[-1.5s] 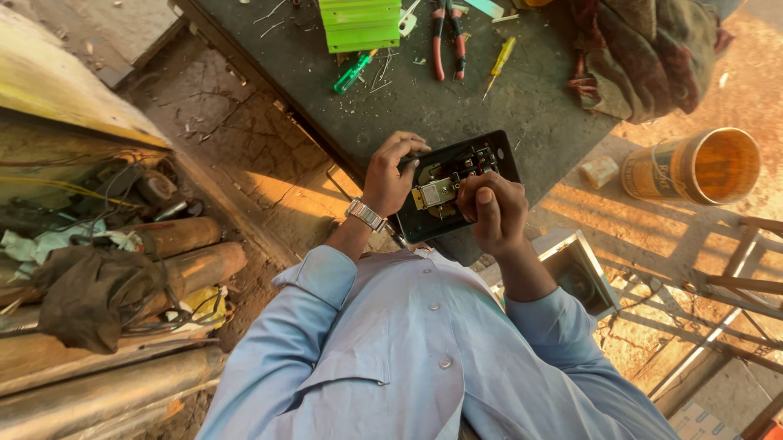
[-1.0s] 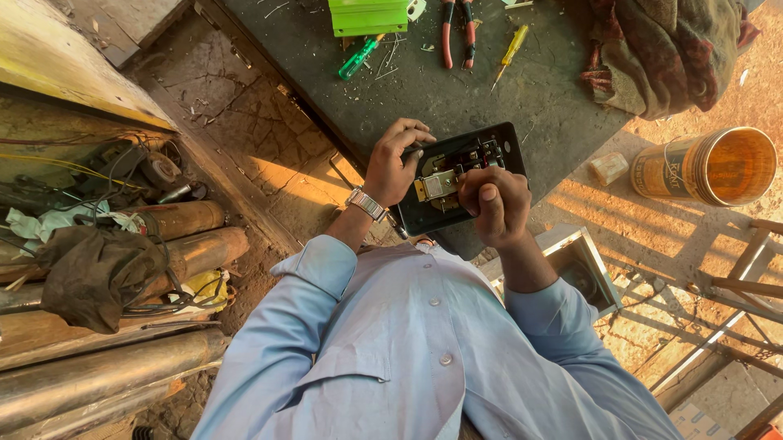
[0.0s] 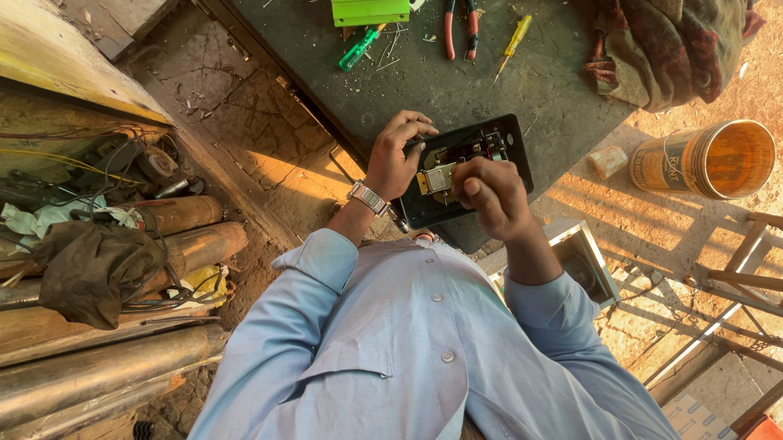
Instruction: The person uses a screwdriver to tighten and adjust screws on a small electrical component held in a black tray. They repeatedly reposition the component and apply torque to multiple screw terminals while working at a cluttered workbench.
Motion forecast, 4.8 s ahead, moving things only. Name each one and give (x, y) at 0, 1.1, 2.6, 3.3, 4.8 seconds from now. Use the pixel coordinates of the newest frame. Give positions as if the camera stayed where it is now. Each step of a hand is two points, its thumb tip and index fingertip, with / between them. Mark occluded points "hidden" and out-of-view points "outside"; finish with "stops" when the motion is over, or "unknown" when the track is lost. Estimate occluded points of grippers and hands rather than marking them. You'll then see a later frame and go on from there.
right hand: (470, 181)/(459, 192) (508, 187)/(487, 194) (467, 193)/(449, 202) (471, 191)/(455, 201) (490, 165)/(475, 184)

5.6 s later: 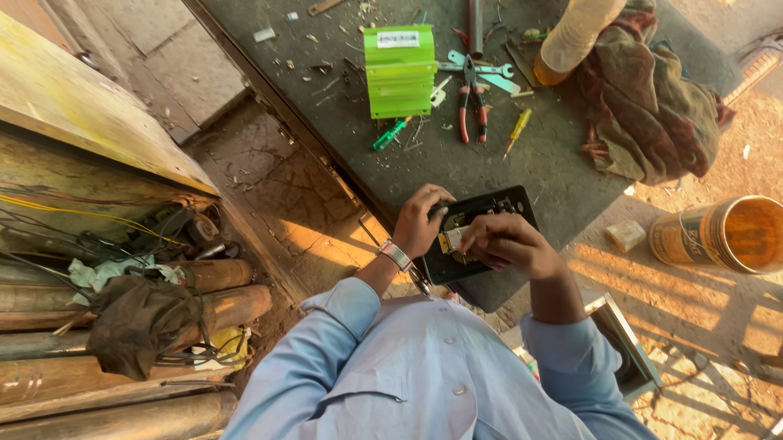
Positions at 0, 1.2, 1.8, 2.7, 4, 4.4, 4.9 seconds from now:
screwdriver with dark green handle: hidden (482, 235) (504, 232) (511, 240) (487, 267) (488, 264) (491, 260)
right hand: (485, 241)/(475, 249) (479, 246)/(468, 231) (498, 225)/(484, 218) (515, 238)/(496, 228) (477, 256)/(479, 276) (487, 247)/(486, 270) (504, 242)/(500, 265)

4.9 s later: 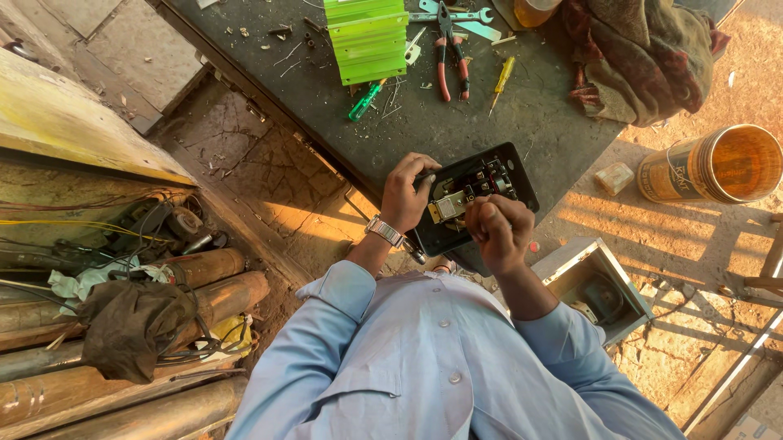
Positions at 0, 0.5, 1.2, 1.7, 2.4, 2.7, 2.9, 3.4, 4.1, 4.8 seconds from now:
screwdriver with dark green handle: (477, 226) (479, 222) (475, 225) (471, 229) (469, 232) (468, 233) (467, 233) hidden hidden (455, 240)
right hand: (489, 205)/(487, 230) (473, 218)/(471, 225) (465, 226)/(471, 229) (458, 231)/(464, 236) (479, 226)/(476, 236) (470, 227)/(467, 234) (463, 236)/(457, 242) (480, 223)/(466, 225) (448, 233)/(447, 238) (457, 251)/(447, 257)

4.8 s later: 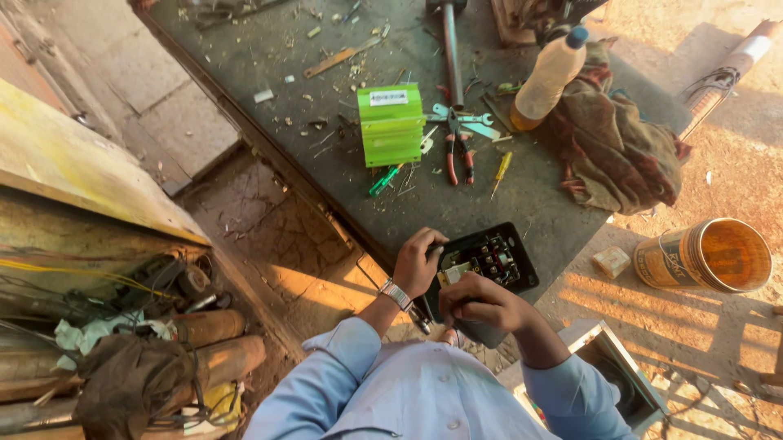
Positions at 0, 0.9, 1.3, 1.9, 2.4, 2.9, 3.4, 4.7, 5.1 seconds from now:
screwdriver with dark green handle: (462, 303) (464, 303) (459, 299) (466, 306) (454, 310) (457, 311) (464, 308) (449, 307) (442, 303)
right hand: (464, 314)/(455, 319) (448, 316)/(427, 303) (450, 298)/(445, 298) (453, 325)/(429, 323) (448, 307)/(442, 314) (446, 305)/(433, 307) (445, 326)/(441, 335) (438, 322)/(431, 326) (434, 318)/(444, 324)

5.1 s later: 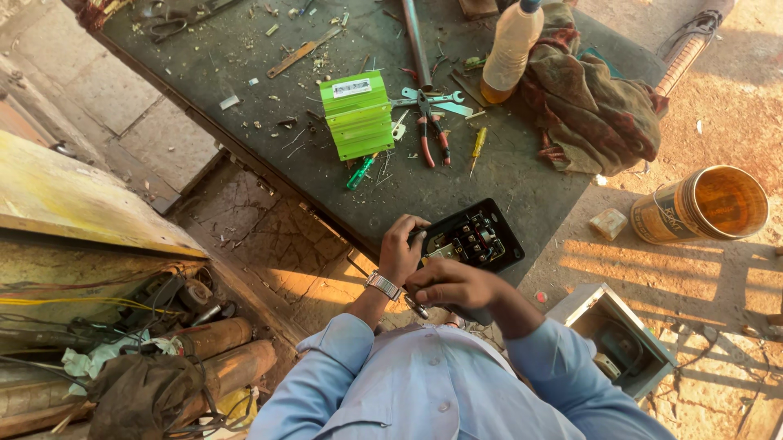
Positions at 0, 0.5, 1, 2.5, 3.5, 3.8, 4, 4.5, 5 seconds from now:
right hand: (421, 301)/(433, 305) (429, 280)/(437, 297) (439, 281)/(435, 293) (444, 284)/(439, 302) (421, 309)/(439, 317) (446, 285)/(443, 301) (454, 280)/(451, 300) (431, 291)/(449, 299) (427, 296)/(442, 301)

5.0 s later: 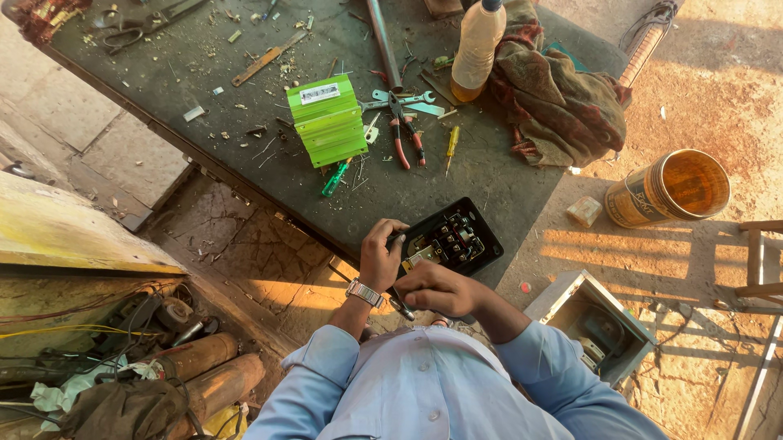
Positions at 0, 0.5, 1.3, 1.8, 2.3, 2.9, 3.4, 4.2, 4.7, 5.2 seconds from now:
right hand: (408, 302)/(424, 305) (418, 288)/(420, 302) (411, 302)/(436, 306) (417, 293)/(419, 302) (425, 290)/(431, 306) (409, 305)/(406, 312) (423, 282)/(412, 285) (403, 299)/(415, 307) (419, 273)/(418, 288) (413, 295)/(420, 307)

